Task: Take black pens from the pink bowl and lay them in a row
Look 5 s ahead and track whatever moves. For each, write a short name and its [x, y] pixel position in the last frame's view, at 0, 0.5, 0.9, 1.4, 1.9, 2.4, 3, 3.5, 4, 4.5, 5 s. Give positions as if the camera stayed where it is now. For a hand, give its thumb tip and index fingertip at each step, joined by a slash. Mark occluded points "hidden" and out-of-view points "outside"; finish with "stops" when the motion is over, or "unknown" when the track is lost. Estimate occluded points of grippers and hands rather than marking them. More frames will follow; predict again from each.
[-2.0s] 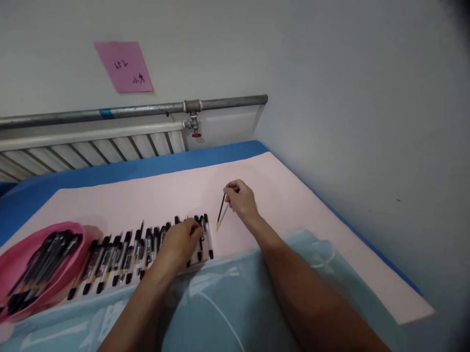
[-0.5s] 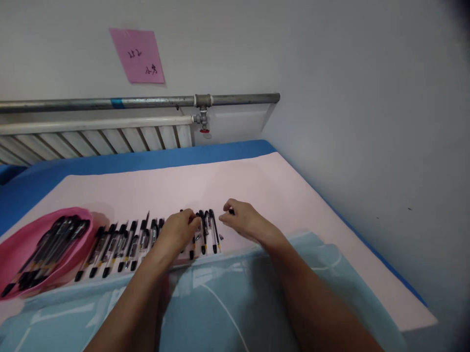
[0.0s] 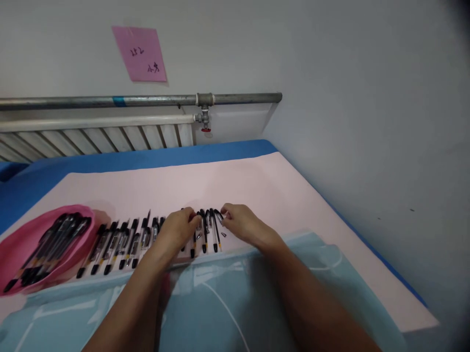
black gel pen: hidden hidden hidden hidden hidden [56, 231] [175, 207] [232, 206] [231, 213] [219, 214] [218, 215]
black pen cap: hidden hidden hidden hidden hidden hidden hidden hidden hidden [250, 188] [238, 196]
left hand: [199, 215]/[196, 223] [198, 215]/[196, 222] [198, 215]/[196, 223] [198, 216]/[196, 223] [184, 211]/[184, 214] [67, 230]/[70, 232] [178, 202]/[180, 207] [237, 211]/[236, 209] [244, 216]/[247, 223] [228, 212]/[225, 209] [225, 209]/[225, 215]
right hand: [225, 220]/[220, 216] [228, 227]/[225, 230] [228, 217]/[226, 218] [223, 218]/[219, 218] [229, 214]/[223, 216] [228, 211]/[224, 214] [220, 203]/[216, 209] [237, 189]/[233, 195] [239, 188]/[236, 193] [236, 187]/[242, 192] [221, 194]/[224, 201]

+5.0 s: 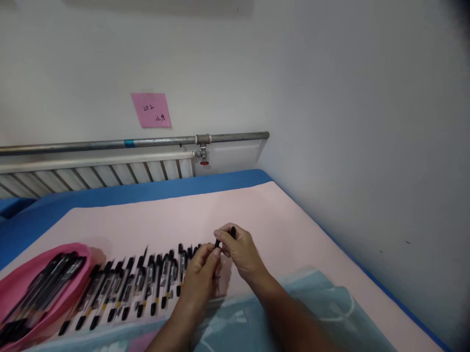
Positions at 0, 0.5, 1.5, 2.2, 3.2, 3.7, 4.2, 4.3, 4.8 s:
black gel pen: [214, 252] [214, 252] [214, 253] [214, 253] [216, 264] [226, 266] [223, 269] stops
black pen cap: [233, 232] [236, 234] [235, 235] [238, 233] [290, 213] [259, 216] [241, 222] [237, 224] [227, 234]
thin black ink refill: hidden hidden hidden hidden [260, 217] [239, 233] [232, 246] [229, 249] [224, 262]
left hand: [220, 246]/[221, 252] [221, 244]/[222, 254] [220, 246]/[218, 258] [221, 247]/[219, 258] [227, 259]/[228, 267] [230, 248]/[230, 255] [212, 250]/[211, 250] stops
right hand: [217, 231]/[220, 237] [217, 231]/[219, 236] [218, 232]/[221, 236] [220, 231]/[223, 233] [271, 205]/[277, 209] [247, 214]/[246, 213] [235, 225]/[234, 225] [232, 228]/[231, 228] [223, 238]/[221, 238]

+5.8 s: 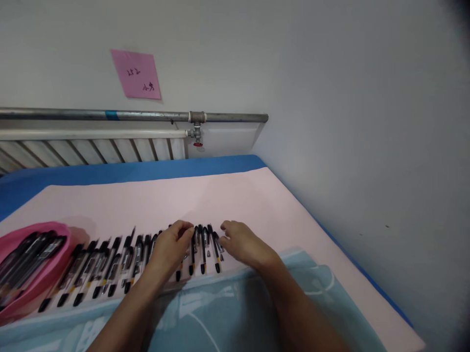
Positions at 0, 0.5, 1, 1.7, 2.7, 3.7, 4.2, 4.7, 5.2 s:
black gel pen: hidden hidden [18, 254] [49, 234] [228, 227] [219, 233] stops
left hand: [194, 228]/[196, 230] [184, 225]/[190, 223] [21, 247]/[28, 249] [55, 230]/[63, 227] [234, 224]/[228, 222] [227, 229]/[225, 230] [228, 226]/[223, 239] stops
right hand: [223, 237]/[220, 233] [229, 233]/[225, 237] [226, 228]/[224, 233] [227, 229]/[223, 232] [231, 208]/[226, 216] [225, 215]/[228, 220] [225, 213]/[223, 215] [224, 216]/[227, 220] [225, 215]/[223, 218]

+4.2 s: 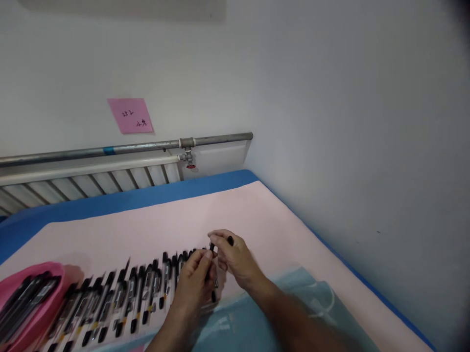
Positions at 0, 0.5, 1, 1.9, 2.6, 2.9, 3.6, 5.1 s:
black gel pen: [209, 257] [210, 259] [209, 257] [209, 258] [209, 265] [201, 261] [216, 265] [217, 268]
black pen cap: [230, 241] [230, 240] [233, 239] [233, 237] [257, 217] [273, 212] [259, 212] [222, 233]
thin black ink refill: hidden hidden hidden hidden [227, 235] [243, 221] [236, 229] [217, 245]
left hand: [215, 249]/[213, 264] [214, 249]/[212, 266] [215, 249]/[212, 266] [215, 250]/[213, 263] [219, 256]/[216, 267] [212, 251]/[211, 260] [218, 244]/[214, 250] [177, 262]/[179, 269]
right hand: [212, 236]/[212, 238] [212, 239]/[216, 243] [212, 238]/[212, 241] [214, 236]/[219, 239] [239, 215]/[243, 214] [256, 207]/[263, 209] [247, 211]/[251, 211] [216, 235]/[215, 233]

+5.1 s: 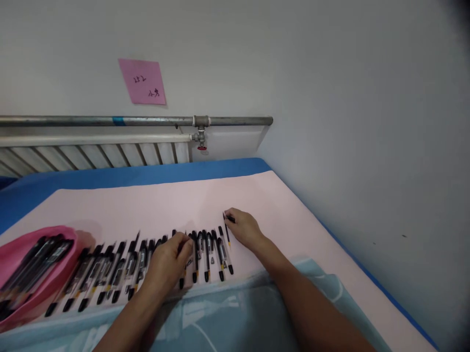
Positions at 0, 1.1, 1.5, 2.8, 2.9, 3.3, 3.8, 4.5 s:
black pen cap: [231, 218] [238, 255] [235, 240] [232, 248] stops
left hand: [189, 241]/[190, 248] [183, 241]/[184, 249] [182, 241]/[184, 249] [182, 241]/[183, 247] [181, 241]/[182, 247] [182, 242]/[183, 247] [183, 241]/[184, 247] [180, 237]/[180, 244]
right hand: [226, 220]/[225, 218] [240, 268]/[242, 266] [237, 243]/[233, 238] [238, 233]/[221, 220] [238, 234]/[221, 222] [237, 229]/[221, 213] [230, 226]/[218, 213] [237, 221]/[226, 210]

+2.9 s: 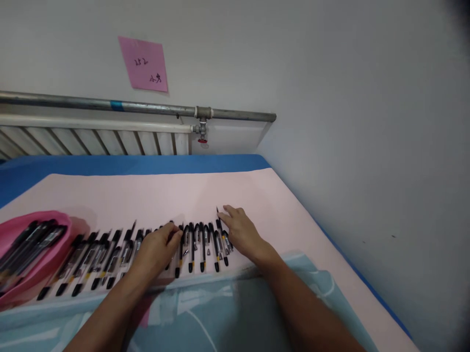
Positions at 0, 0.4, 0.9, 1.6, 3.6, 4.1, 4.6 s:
black gel pen: hidden hidden hidden hidden [238, 225] [233, 233] [225, 232]
black pen cap: hidden hidden hidden hidden hidden [270, 193] [248, 220]
left hand: [179, 231]/[180, 237] [180, 232]/[180, 237] [181, 231]/[181, 237] [178, 227]/[178, 234] [242, 228]/[242, 221] [242, 232]/[239, 236] [235, 229]/[230, 231]
right hand: [235, 227]/[219, 215] [235, 223]/[220, 206] [228, 219]/[216, 206] [235, 214]/[225, 203] [243, 209]/[239, 219] [262, 193]/[260, 191] [229, 213]/[233, 221]

